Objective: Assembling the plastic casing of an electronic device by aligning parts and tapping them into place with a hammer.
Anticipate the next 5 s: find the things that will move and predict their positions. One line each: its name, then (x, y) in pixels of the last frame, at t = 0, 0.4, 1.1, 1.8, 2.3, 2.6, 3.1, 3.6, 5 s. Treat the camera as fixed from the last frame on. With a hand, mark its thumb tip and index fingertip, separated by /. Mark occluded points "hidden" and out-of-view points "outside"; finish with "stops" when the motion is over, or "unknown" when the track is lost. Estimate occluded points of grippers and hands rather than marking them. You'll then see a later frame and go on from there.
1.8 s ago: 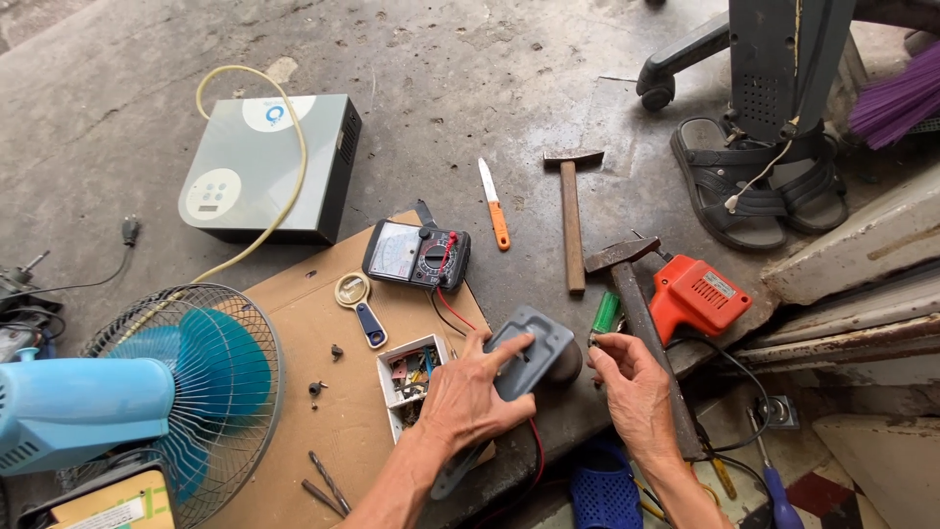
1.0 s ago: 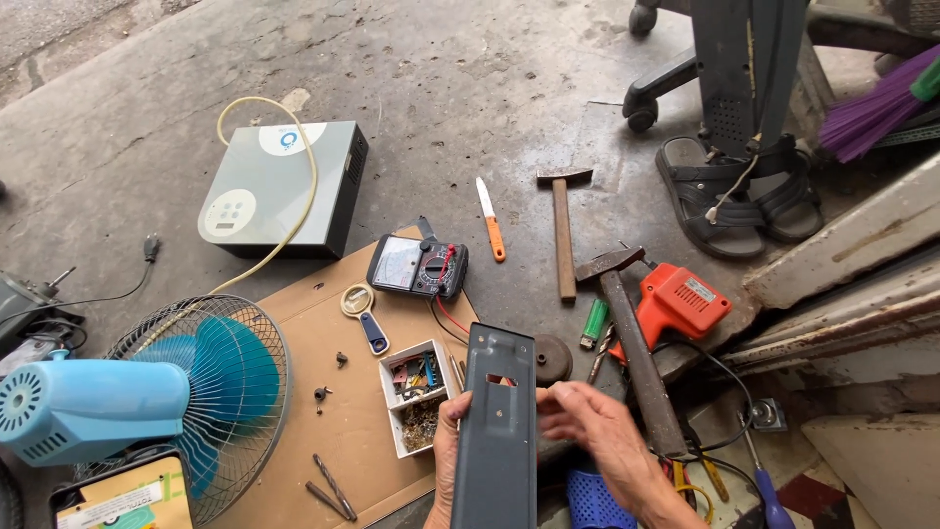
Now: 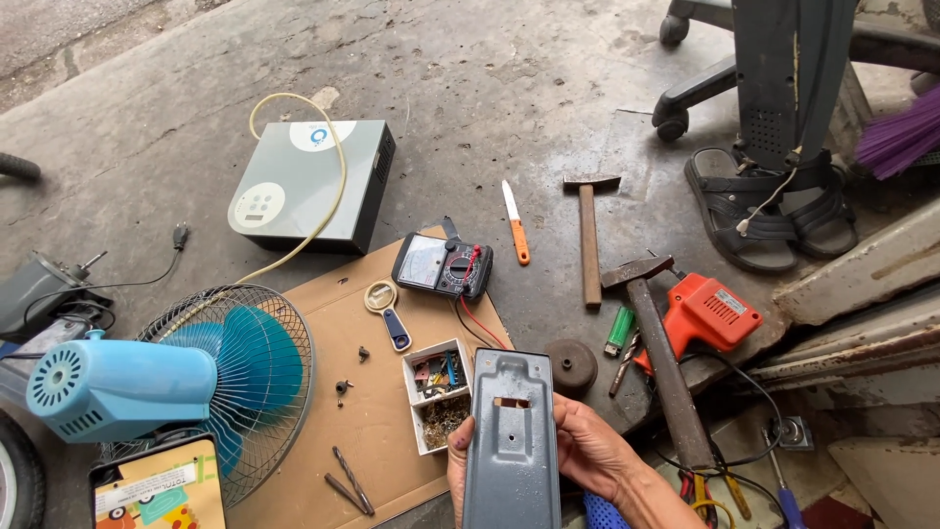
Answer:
gray casing plate: (513, 448) (502, 451) (508, 391) (516, 386) (511, 390) stops
right hand: (531, 421)/(517, 408) (594, 410)/(581, 395) (586, 368)/(575, 373) (591, 349)/(584, 344) (585, 364)/(579, 354) (579, 364)/(580, 351) (578, 364)/(587, 358) stops

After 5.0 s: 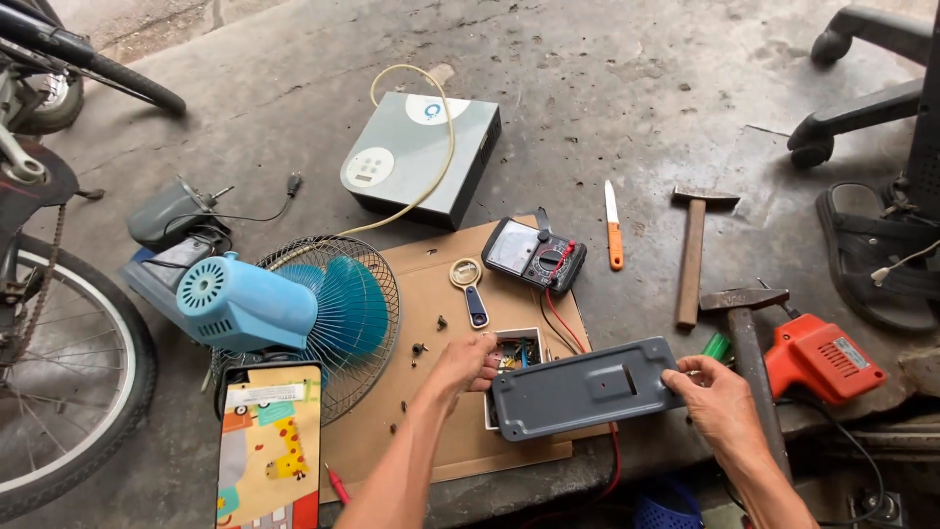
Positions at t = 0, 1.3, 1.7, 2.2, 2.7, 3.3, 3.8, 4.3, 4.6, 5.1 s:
gray casing plate: (586, 389) (581, 384) (590, 388) (617, 390) (587, 390) stops
orange-handled knife: (613, 225) (613, 225) (613, 225) (620, 223) (459, 300) (495, 391) (521, 398) (523, 389) (517, 395) (524, 401)
left hand: (496, 339)/(499, 357) (475, 369)/(498, 388) (571, 291)/(570, 298) (625, 261)/(607, 255) (463, 351)/(476, 355) (485, 446)/(489, 436) (493, 439)/(496, 434) (486, 435)/(473, 425) (520, 441)/(493, 421) (491, 431)/(486, 413)

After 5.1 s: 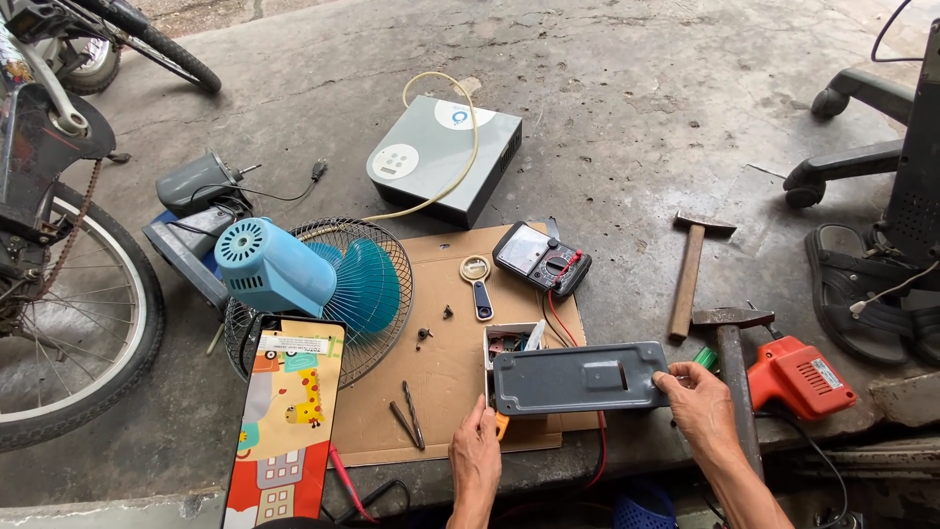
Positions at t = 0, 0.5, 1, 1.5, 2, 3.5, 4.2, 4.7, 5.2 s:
left hand: (487, 411)/(482, 397) (497, 415)/(485, 401) (624, 394)/(619, 350) (672, 427)/(673, 410) (684, 413)/(684, 403) (657, 373)/(656, 365) stops
right hand: (658, 375)/(663, 379) (657, 375)/(662, 377) (661, 378)/(667, 384) (731, 422)/(709, 401) (689, 415)/(694, 368) outside outside outside (681, 456)/(672, 467)

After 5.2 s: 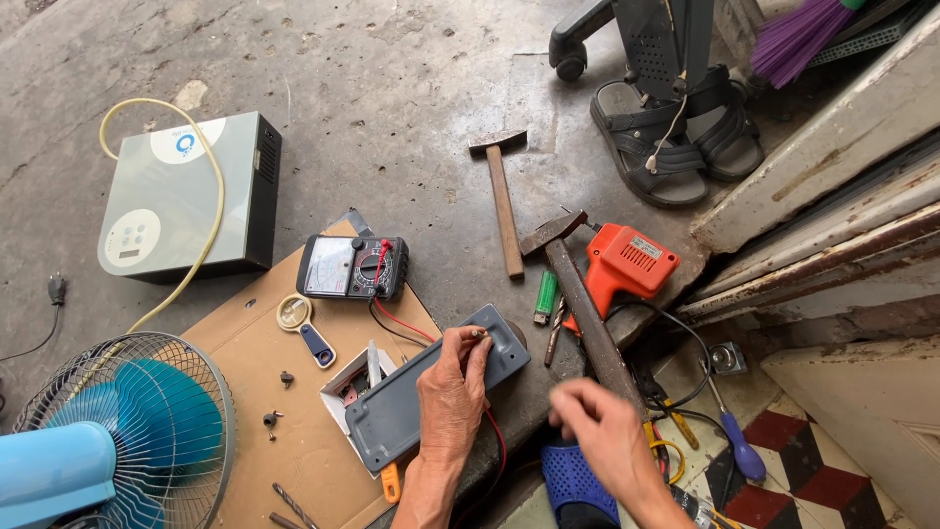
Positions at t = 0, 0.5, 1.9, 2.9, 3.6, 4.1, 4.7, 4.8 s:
gray casing plate: (433, 389) (428, 387) (425, 388) (416, 382) (429, 385) stops
left hand: (489, 347)/(482, 340) (485, 344)/(477, 338) (485, 344)/(479, 341) (426, 337)/(424, 324) (432, 344)/(430, 329) (431, 345)/(427, 328) (471, 343)/(462, 316) (478, 346)/(471, 320)
right hand: (550, 406)/(548, 422) (496, 337)/(512, 345) (504, 333)/(514, 324) (487, 339)/(482, 326) (494, 343)/(487, 324) (491, 343)/(484, 324) stops

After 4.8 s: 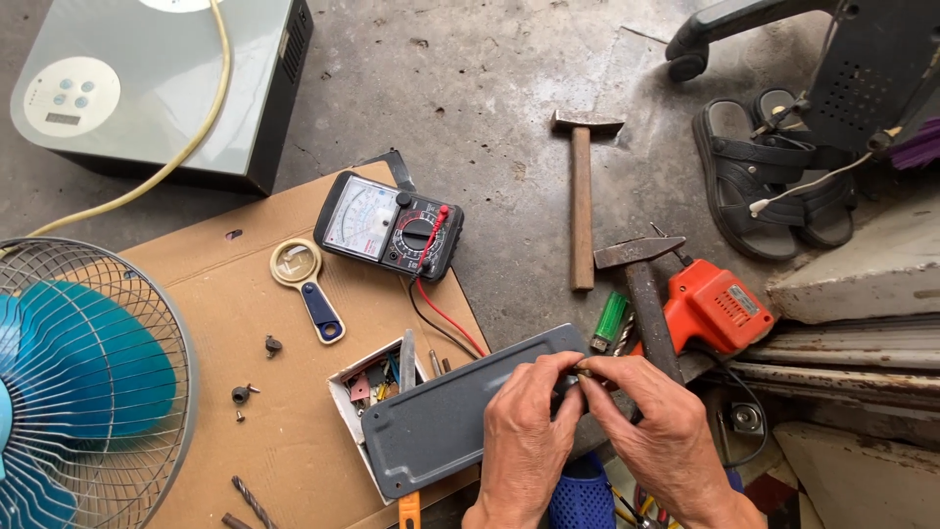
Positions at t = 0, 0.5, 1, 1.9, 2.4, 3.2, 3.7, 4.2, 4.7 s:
large dark-handled hammer: (655, 332) (655, 332) (668, 343) (749, 389) (718, 443) (654, 421) (649, 425) (674, 431) (667, 426)
left hand: (574, 389)/(578, 357) (581, 386)/(579, 376) (579, 386)/(574, 372) (588, 386)/(587, 379) (583, 385)/(586, 373) (579, 381)/(577, 376) (571, 379)/(571, 367) (580, 380)/(580, 369) (580, 381)/(579, 372)
right hand: (585, 385)/(583, 366) (682, 389)/(676, 364) (659, 387)/(665, 391) (727, 454)/(734, 433) (718, 484)/(706, 436) (654, 465)/(661, 396) (651, 473)/(658, 403) (672, 474)/(679, 403) (665, 471)/(676, 400)

